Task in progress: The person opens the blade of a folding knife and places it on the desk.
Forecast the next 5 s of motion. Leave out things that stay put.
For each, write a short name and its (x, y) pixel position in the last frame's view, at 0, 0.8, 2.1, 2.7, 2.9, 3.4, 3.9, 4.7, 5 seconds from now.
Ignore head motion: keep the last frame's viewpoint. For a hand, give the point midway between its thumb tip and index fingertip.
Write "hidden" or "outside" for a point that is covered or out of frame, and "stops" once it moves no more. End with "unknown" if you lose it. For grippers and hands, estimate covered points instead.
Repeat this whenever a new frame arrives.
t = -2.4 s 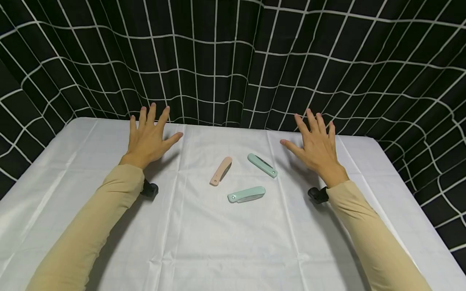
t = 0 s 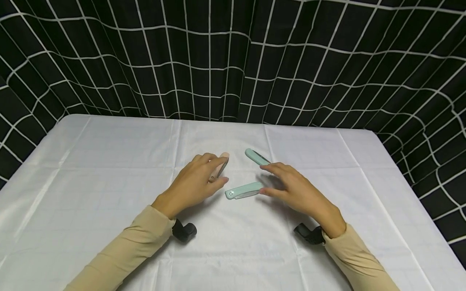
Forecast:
mint green folding knife: (244, 191) (246, 192) (245, 191) (243, 199) (243, 201) (241, 199) (240, 199) (242, 196) (240, 191)
left hand: (238, 167) (242, 187) (247, 195) (251, 188) (252, 187) (247, 184) (250, 186) (246, 180) (242, 173)
right hand: (268, 175) (265, 185) (265, 178) (261, 184) (260, 186) (261, 184) (258, 186) (264, 180) (269, 176)

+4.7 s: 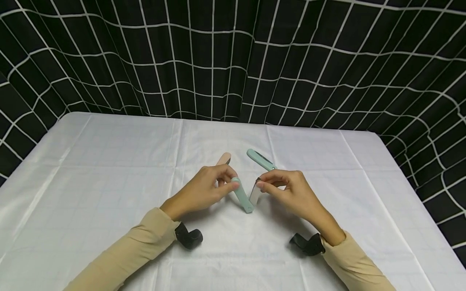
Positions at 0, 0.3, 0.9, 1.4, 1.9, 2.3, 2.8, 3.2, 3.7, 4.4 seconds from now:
mint green folding knife: (243, 197) (241, 192) (241, 197) (240, 201) (240, 191) (240, 178) (242, 167) (242, 159) (245, 160) (251, 185)
left hand: (248, 181) (244, 174) (246, 183) (245, 189) (245, 182) (241, 171) (237, 161) (233, 154) (238, 160) (243, 189)
right hand: (266, 181) (271, 177) (268, 180) (266, 184) (272, 178) (282, 169) (288, 163) (287, 160) (290, 158) (290, 170)

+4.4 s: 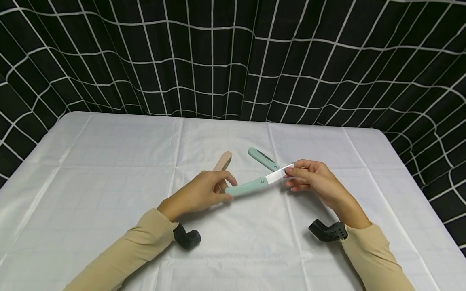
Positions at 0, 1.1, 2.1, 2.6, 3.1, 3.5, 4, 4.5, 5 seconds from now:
mint green folding knife: (250, 187) (265, 198) (250, 200) stops
pink folding knife: (224, 162) (224, 162) (224, 162) (222, 165) (220, 164) (220, 163) (221, 176) (220, 175) (219, 173)
left hand: (244, 189) (236, 180) (228, 168) (227, 168) (225, 172) (227, 172) (232, 176) (232, 179) (232, 181)
right hand: (292, 169) (299, 176) (256, 152) (240, 152) (240, 152) (240, 147) (236, 155) (241, 159) (240, 155)

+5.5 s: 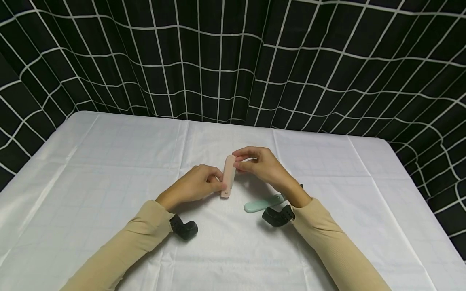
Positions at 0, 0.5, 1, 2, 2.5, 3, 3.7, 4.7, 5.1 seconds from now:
pink folding knife: (229, 176) (238, 181) (238, 192) (233, 192) (234, 182) (231, 170) (233, 172) (231, 167) (231, 159)
left hand: (236, 182) (245, 187) (246, 177) (243, 176) (238, 168) (233, 158) (235, 167) (235, 162) (232, 155)
right hand: (244, 159) (254, 168) (253, 175) (254, 175) (264, 167) (272, 161) (275, 160) (277, 161) (279, 158)

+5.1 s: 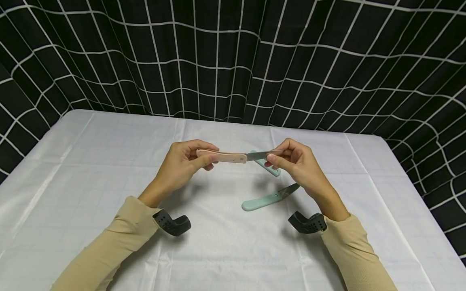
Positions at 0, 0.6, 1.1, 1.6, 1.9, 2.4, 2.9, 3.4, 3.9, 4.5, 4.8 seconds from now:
pink folding knife: (229, 158) (227, 158) (226, 151) (227, 167) (228, 173) (221, 185) (221, 188) (222, 188) (236, 188) stops
mint green folding knife: (264, 163) (264, 163) (264, 163) (264, 163) (264, 163) (264, 163) (264, 163) (264, 163) (264, 163) (264, 163) (276, 163)
left hand: (229, 154) (228, 156) (226, 149) (227, 168) (224, 176) (218, 184) (217, 186) (217, 184) (228, 173) (242, 159) (250, 155)
right hand: (277, 156) (275, 156) (273, 156) (270, 161) (269, 161) (265, 176) (265, 180) (268, 177) (276, 169) (282, 163) (281, 165)

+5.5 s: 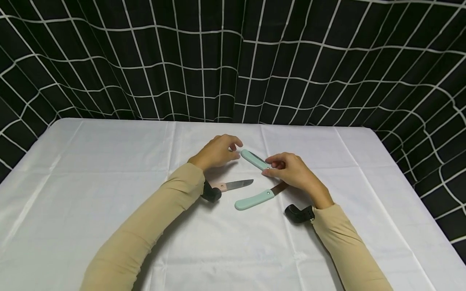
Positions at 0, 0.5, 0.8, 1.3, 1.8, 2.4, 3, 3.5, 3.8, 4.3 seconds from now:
mint green folding knife: (256, 160) (255, 163) (253, 163) (248, 162) (240, 163) (231, 171) (231, 174) (235, 180) (236, 179) (233, 174)
left hand: (250, 151) (250, 156) (249, 156) (246, 153) (240, 154) (232, 162) (233, 164) (237, 168) (237, 169) (234, 167)
right hand: (272, 165) (272, 166) (272, 165) (267, 163) (261, 164) (255, 169) (251, 172) (249, 173) (250, 172) (250, 169)

